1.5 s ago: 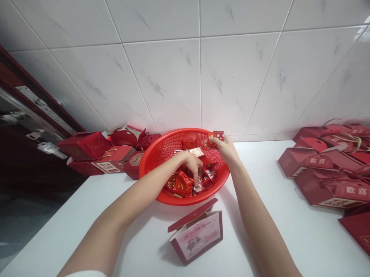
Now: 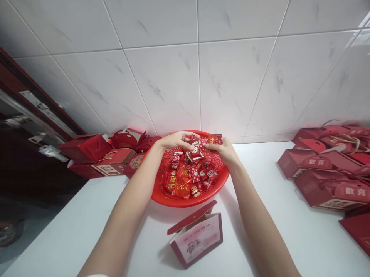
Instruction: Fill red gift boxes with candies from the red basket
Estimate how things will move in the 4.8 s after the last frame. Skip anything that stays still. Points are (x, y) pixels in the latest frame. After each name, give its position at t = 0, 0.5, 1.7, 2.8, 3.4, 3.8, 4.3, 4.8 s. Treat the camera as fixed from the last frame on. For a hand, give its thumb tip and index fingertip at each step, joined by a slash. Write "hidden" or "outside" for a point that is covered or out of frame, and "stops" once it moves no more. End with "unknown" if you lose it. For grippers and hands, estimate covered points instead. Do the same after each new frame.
left hand: (195, 150)/(202, 141) (194, 145)/(198, 141) (199, 142)/(199, 144) (188, 165)/(193, 167) (196, 192)/(197, 185) (201, 155)/(203, 152) (199, 146)/(200, 143) (201, 141)/(201, 139)
right hand: (203, 145)/(206, 143) (205, 142)/(209, 141) (200, 146)/(199, 149) (204, 141)/(204, 139) (202, 146)/(203, 142) (205, 138)/(204, 139) (204, 141)/(200, 139) (202, 148)/(200, 140)

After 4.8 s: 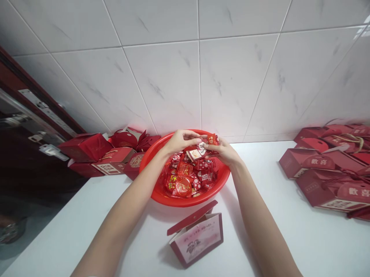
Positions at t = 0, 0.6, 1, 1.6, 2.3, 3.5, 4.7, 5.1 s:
left hand: (202, 141)/(201, 139) (197, 166)/(197, 161) (185, 164)/(183, 163) (177, 145)/(182, 144) (176, 156)/(186, 151) (186, 180)/(180, 179) (189, 156)/(192, 157) (197, 175)/(199, 164)
right hand: (202, 147)/(201, 139) (205, 141)/(205, 140) (203, 143)/(205, 141) (202, 146)/(204, 141) (204, 141)/(205, 140) (208, 136)/(211, 136) stops

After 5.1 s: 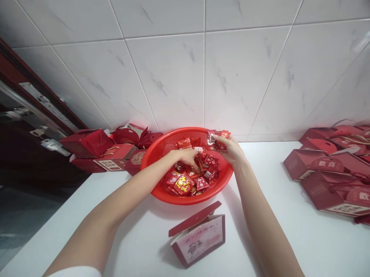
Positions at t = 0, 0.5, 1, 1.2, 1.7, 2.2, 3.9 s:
red gift box with pink wedding picture: (198, 236) (198, 236) (198, 236) (198, 236) (198, 236) (202, 240) (213, 273)
handful of red wrapped candies: (219, 138) (219, 138) (219, 136) (219, 136) (244, 149) (273, 208) outside
cream and dark red snack packet: hidden (211, 163) (201, 138) (200, 132) (205, 152) (218, 208) outside
left hand: (198, 174)/(201, 163) (204, 166)/(195, 163) (198, 140)/(191, 139) (199, 135)/(190, 135) (173, 167)/(177, 152) (192, 238)/(203, 235) outside/(218, 246)
right hand: (211, 135)/(214, 135) (211, 135)/(213, 135) (210, 136)/(211, 134) (210, 135)/(210, 134) (229, 150)/(221, 148) (251, 217)/(237, 205) (238, 256)/outside

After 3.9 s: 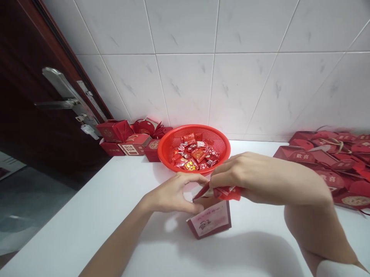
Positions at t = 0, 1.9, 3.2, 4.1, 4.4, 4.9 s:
red gift box with pink wedding picture: (210, 215) (210, 218) (211, 217) (203, 199) (203, 194) (201, 191)
handful of red wrapped candies: (228, 192) (219, 195) hidden hidden hidden hidden
left hand: (202, 210)/(215, 189) (202, 210)/(214, 202) (203, 208)/(212, 204) (199, 180)/(200, 186) (203, 180)/(204, 186) (194, 182)/(201, 163)
right hand: (226, 182)/(218, 197) (215, 196)/(211, 203) (209, 200)/(211, 197) (227, 195)/(214, 170) (224, 190)/(213, 170) (217, 182)/(209, 173)

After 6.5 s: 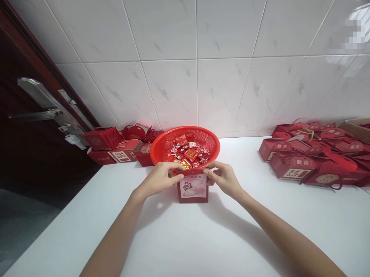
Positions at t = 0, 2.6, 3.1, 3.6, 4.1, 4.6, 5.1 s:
red gift box with pink wedding picture: (193, 186) (333, 181) stops
red gift box with cord handles: (102, 139) (102, 139) (103, 138) (100, 129) (203, 211) (216, 194) (225, 206)
left hand: (184, 175)/(186, 176) (145, 156)/(148, 152) (109, 127)/(96, 131) (96, 121)/(88, 126) (204, 233)/(206, 204) (221, 214)/(209, 187) (210, 216)/(223, 200)
right hand: (202, 170)/(203, 172) (228, 184)/(228, 186) (215, 200)/(215, 208) (214, 203)/(213, 211) (220, 194)/(214, 188) (225, 186)/(225, 180) (233, 182)/(232, 181)

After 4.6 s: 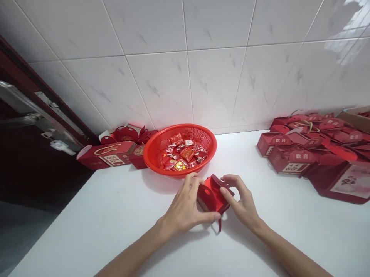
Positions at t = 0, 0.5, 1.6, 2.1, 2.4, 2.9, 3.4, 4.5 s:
red gift box with cord handles: (213, 196) (222, 208) (215, 198) (213, 200) (215, 199) (215, 196) (214, 203) (235, 173)
left hand: (220, 217)/(207, 188) (208, 218)/(221, 202) (208, 212)/(221, 217) (216, 225)/(217, 207) (216, 223)/(220, 178) (216, 223)/(223, 175) (213, 229)/(202, 186) (204, 198)/(204, 180)
right hand: (222, 186)/(222, 180) (231, 182)/(230, 180) (222, 188)/(217, 191) (213, 199)/(208, 191) (209, 212)/(209, 185) (220, 196)/(223, 185) (225, 203)/(218, 181) (245, 169)/(242, 170)

